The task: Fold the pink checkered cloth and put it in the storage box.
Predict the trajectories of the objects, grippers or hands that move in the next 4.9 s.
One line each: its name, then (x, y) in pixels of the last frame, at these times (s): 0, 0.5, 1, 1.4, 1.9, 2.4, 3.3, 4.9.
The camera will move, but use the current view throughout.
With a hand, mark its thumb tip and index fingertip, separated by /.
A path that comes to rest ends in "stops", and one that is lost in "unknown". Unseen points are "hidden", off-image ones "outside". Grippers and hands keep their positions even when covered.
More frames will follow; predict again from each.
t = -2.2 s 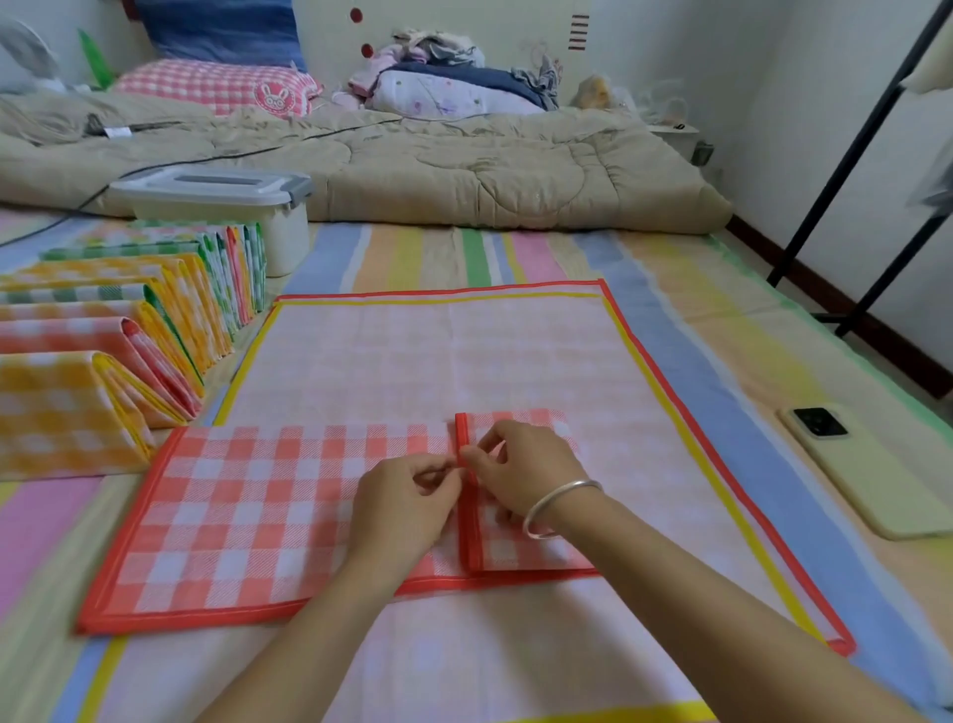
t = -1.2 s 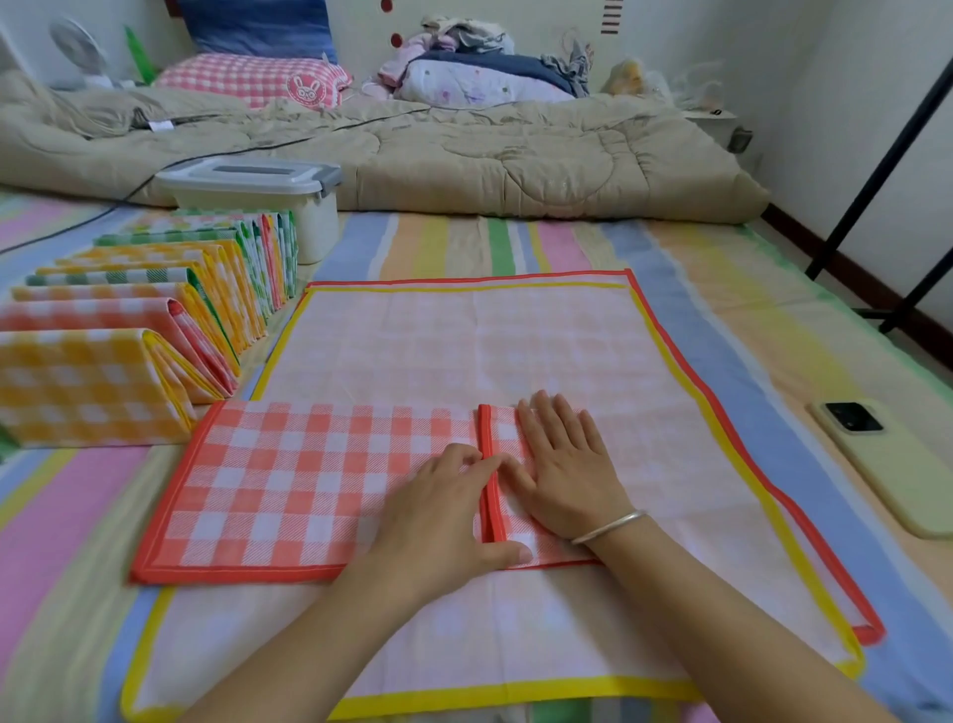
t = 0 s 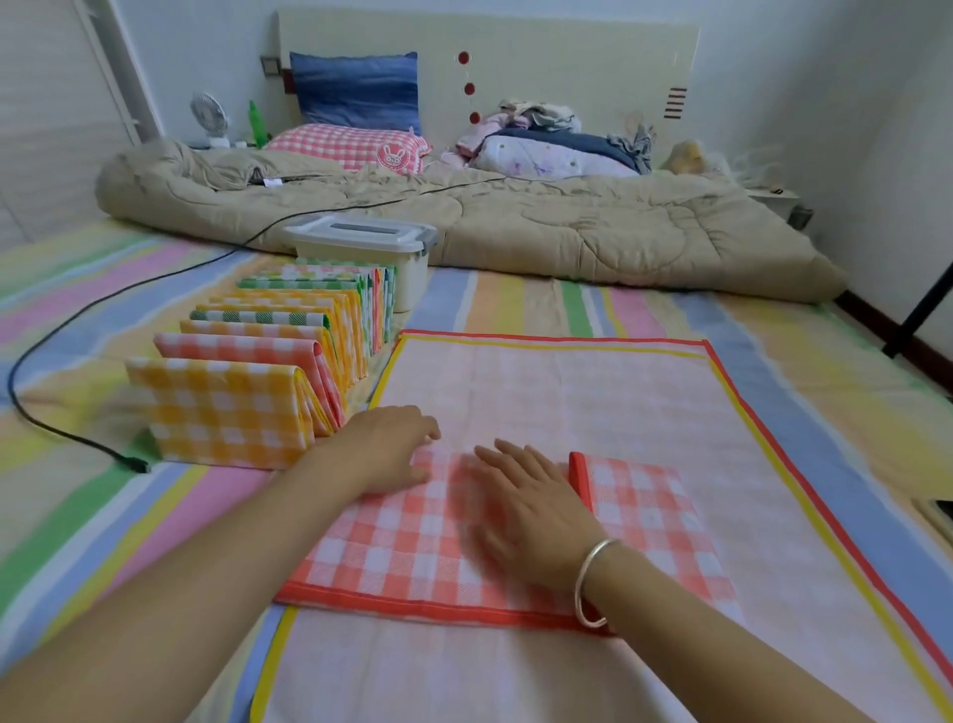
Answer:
pink checkered cloth: (469, 534) (449, 540) (445, 549) (521, 561) (567, 552) (569, 546) (574, 553) (537, 521)
left hand: (433, 468)/(439, 431) (410, 466)/(360, 448) (345, 488)/(311, 521) (476, 434)/(434, 464) (571, 515)/(531, 534) (585, 586)/(556, 471) (596, 590)/(578, 488) unknown
right hand: (475, 526)/(472, 470) (426, 610)/(436, 469) (423, 627)/(422, 472) (460, 513)/(471, 421) (546, 487)/(552, 489) (575, 489)/(570, 478) (624, 566)/(603, 480) (585, 598)/(556, 515)

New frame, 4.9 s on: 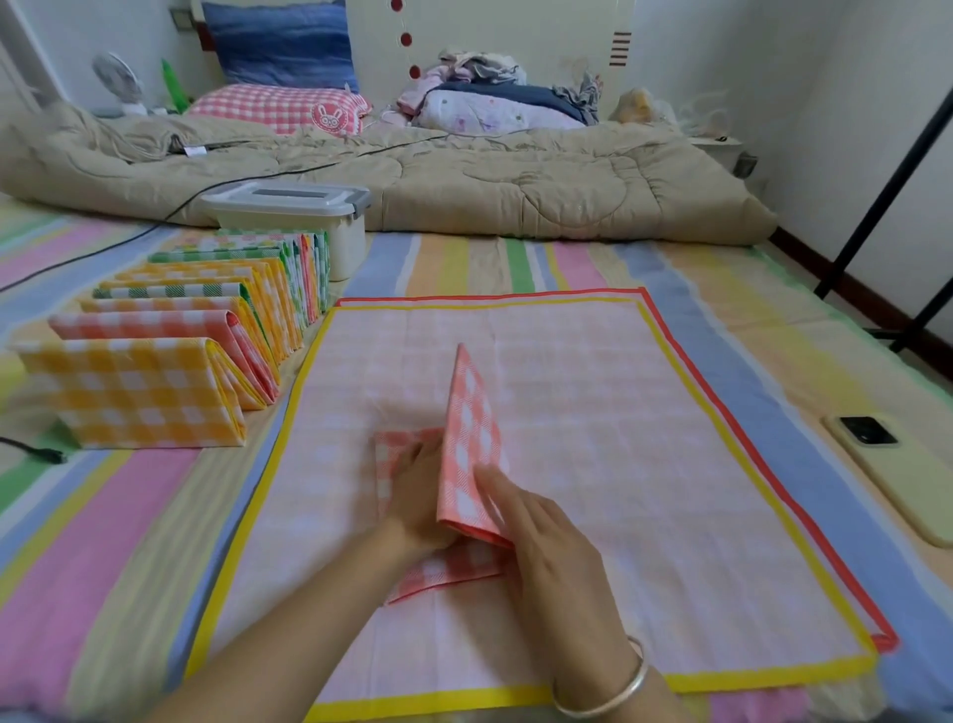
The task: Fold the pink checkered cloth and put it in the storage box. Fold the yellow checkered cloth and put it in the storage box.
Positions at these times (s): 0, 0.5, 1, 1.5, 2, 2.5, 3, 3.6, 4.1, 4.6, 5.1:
pink checkered cloth: (465, 470) (440, 485) (444, 494) (446, 506) (450, 509) (415, 465) (147, 441) (180, 361) (151, 383) (111, 409) (111, 409)
right hand: (513, 535)/(483, 462) (491, 547)/(460, 513) (477, 532)/(455, 525) (467, 468)/(453, 403) (508, 450)/(522, 452) (481, 476)/(448, 454) (228, 397)/(217, 364) (241, 381)/(278, 299) (219, 405)/(256, 318) (222, 433)/(248, 347) (509, 696)/(500, 611)

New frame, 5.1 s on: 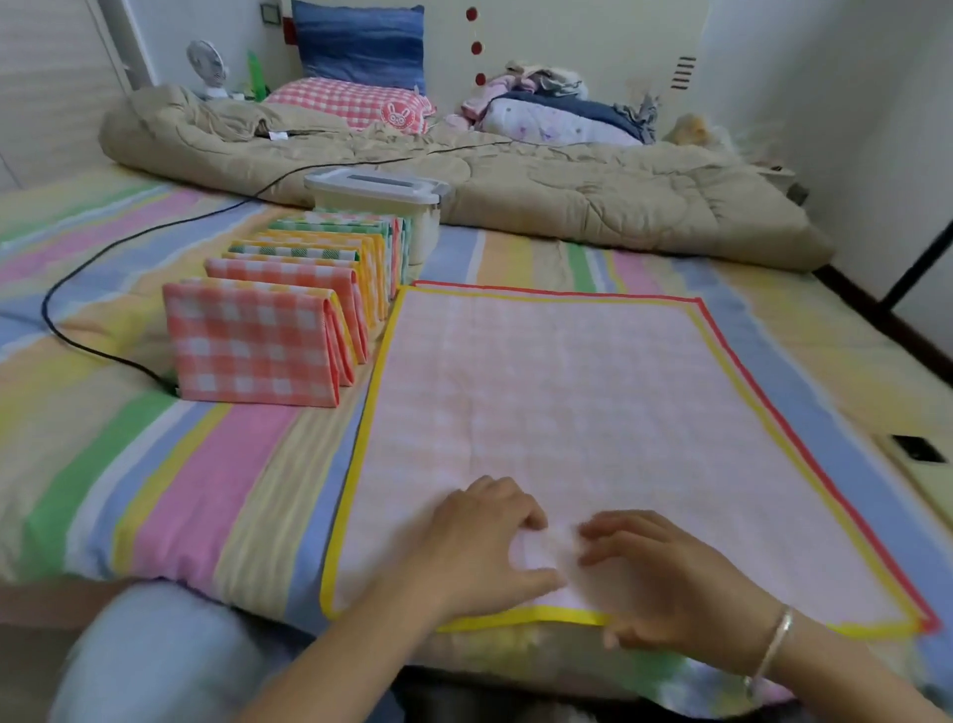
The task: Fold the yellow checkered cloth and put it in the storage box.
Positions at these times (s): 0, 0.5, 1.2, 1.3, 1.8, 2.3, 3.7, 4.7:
yellow checkered cloth: (563, 417) (557, 403) (555, 446) (557, 441) (547, 433) stops
left hand: (570, 573)/(547, 521) (563, 577)/(557, 527) (501, 421)/(503, 417) (495, 418)/(517, 381) (539, 447)/(527, 411) (533, 455)/(519, 410) (470, 473)/(462, 407) (513, 465)/(504, 416)
right hand: (590, 624)/(578, 558) (650, 531)/(642, 527) (618, 416)/(628, 417) (605, 409)/(613, 409) (572, 382)/(579, 383) (577, 388)/(580, 386) (691, 489)/(719, 446) (699, 501)/(728, 457)

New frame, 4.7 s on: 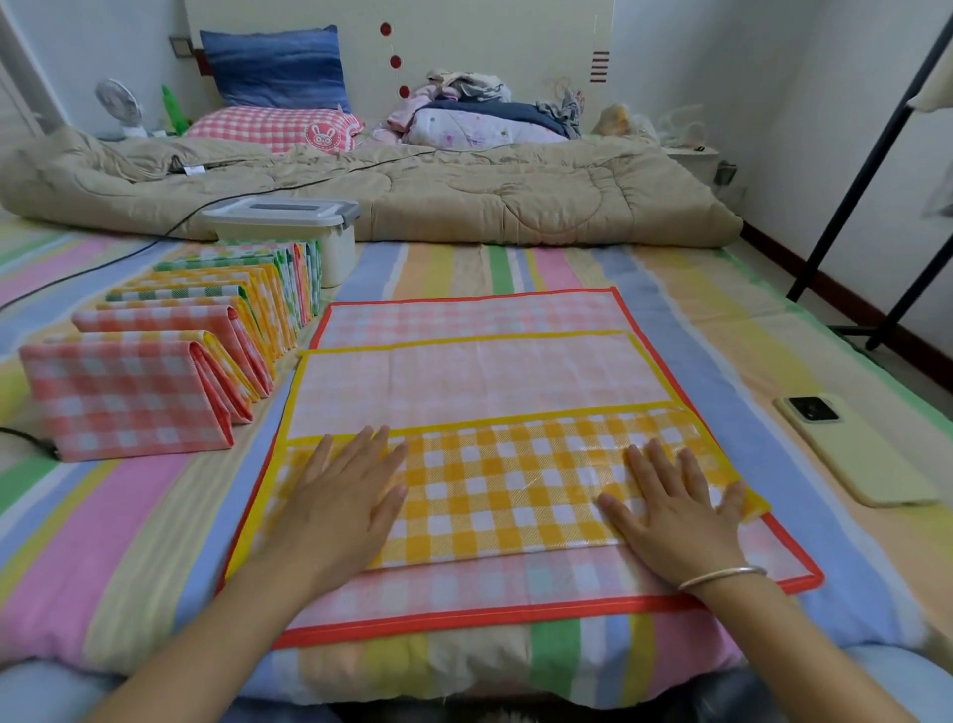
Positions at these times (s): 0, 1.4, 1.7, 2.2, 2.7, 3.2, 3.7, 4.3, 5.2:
yellow checkered cloth: (488, 437) (465, 434) (481, 424) (492, 450) (492, 490) (493, 492) (503, 497) (496, 510) (500, 511)
left hand: (399, 483)/(403, 432) (516, 489)/(522, 442) (516, 493)/(518, 448) (515, 499)/(515, 500) (477, 564)/(471, 542) (482, 574)/(470, 571) (505, 479)/(487, 425) (502, 469)/(486, 426) (478, 473)/(550, 442)
right hand: (600, 489)/(632, 441) (482, 384)/(482, 340) (499, 314)/(490, 313) (537, 431)/(534, 428) (537, 554)/(536, 543) (538, 558)/(537, 562) (539, 549)/(521, 540) (621, 450)/(658, 420) (659, 445)/(660, 416)

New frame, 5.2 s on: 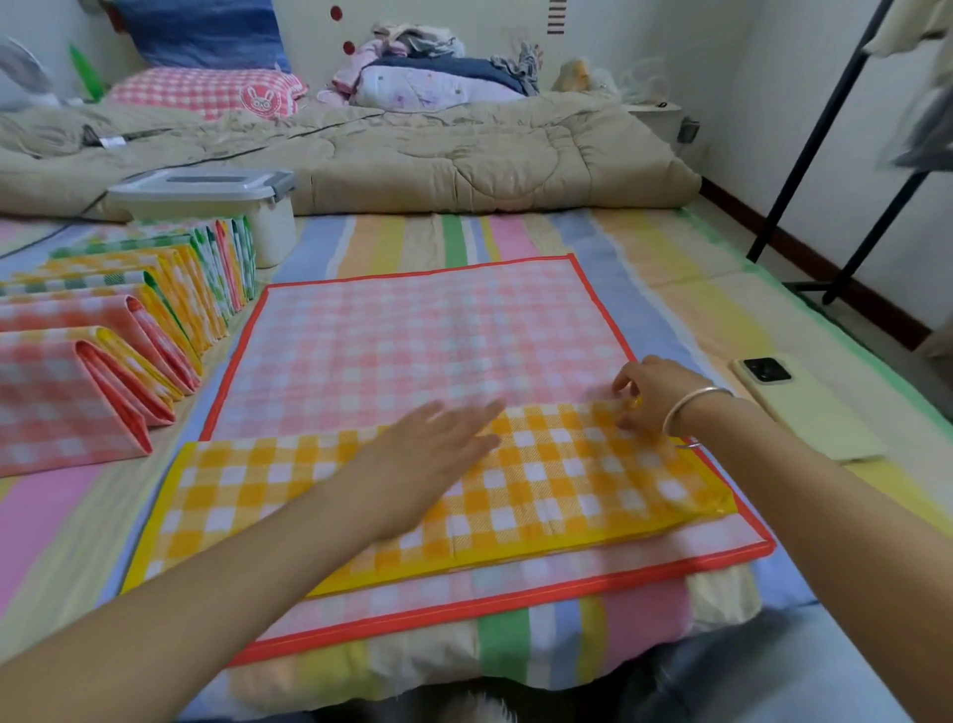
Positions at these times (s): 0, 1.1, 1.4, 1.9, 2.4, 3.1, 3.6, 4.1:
yellow checkered cloth: (454, 496) (435, 481) (421, 478) (375, 504) (353, 500) (350, 499) (409, 494) (410, 499)
left hand: (425, 460)/(500, 422) (594, 526)/(551, 447) (593, 528)/(558, 441) (429, 446)/(457, 450) (481, 518)/(479, 471) (481, 542)/(481, 469) (332, 423)/(336, 416) (317, 427)/(257, 434)
right hand: (616, 416)/(617, 386) (656, 424)/(672, 440) (598, 392)/(607, 402) (450, 444)/(483, 448) (509, 419)/(502, 415) (487, 425)/(495, 379) (415, 445)/(418, 400) (354, 545)/(356, 431)

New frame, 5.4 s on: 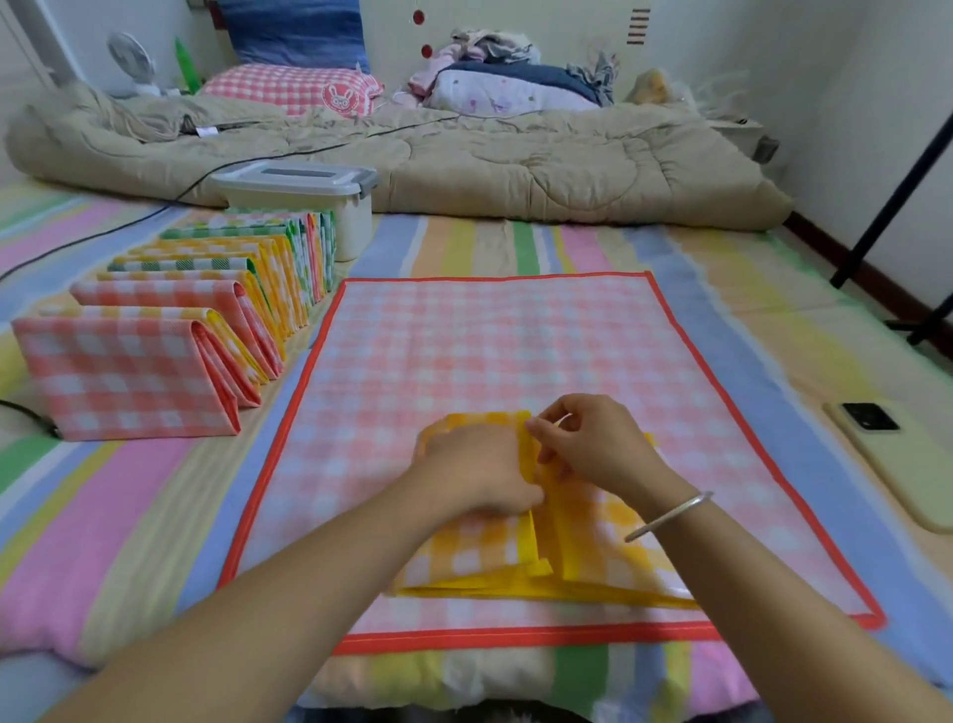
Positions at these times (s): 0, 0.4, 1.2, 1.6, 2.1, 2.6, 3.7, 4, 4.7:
yellow checkered cloth: (539, 514) (538, 513) (531, 512) (535, 513) (549, 513) (549, 507) (473, 512) (467, 522) (467, 521)
left hand: (543, 479)/(510, 480) (531, 529)/(529, 452) (534, 579)/(519, 447) (534, 586)/(542, 445) (550, 589)/(539, 445) (561, 580)/(533, 444) (461, 494)/(455, 417) (462, 556)/(447, 446) (479, 596)/(438, 452)
right hand: (526, 418)/(539, 436) (519, 442)/(535, 444) (516, 476)/(514, 420) (581, 448)/(578, 398) (652, 491)/(679, 470) (599, 554)/(627, 513) (527, 567)/(496, 534) (522, 576)/(494, 538) (522, 514)/(540, 505)

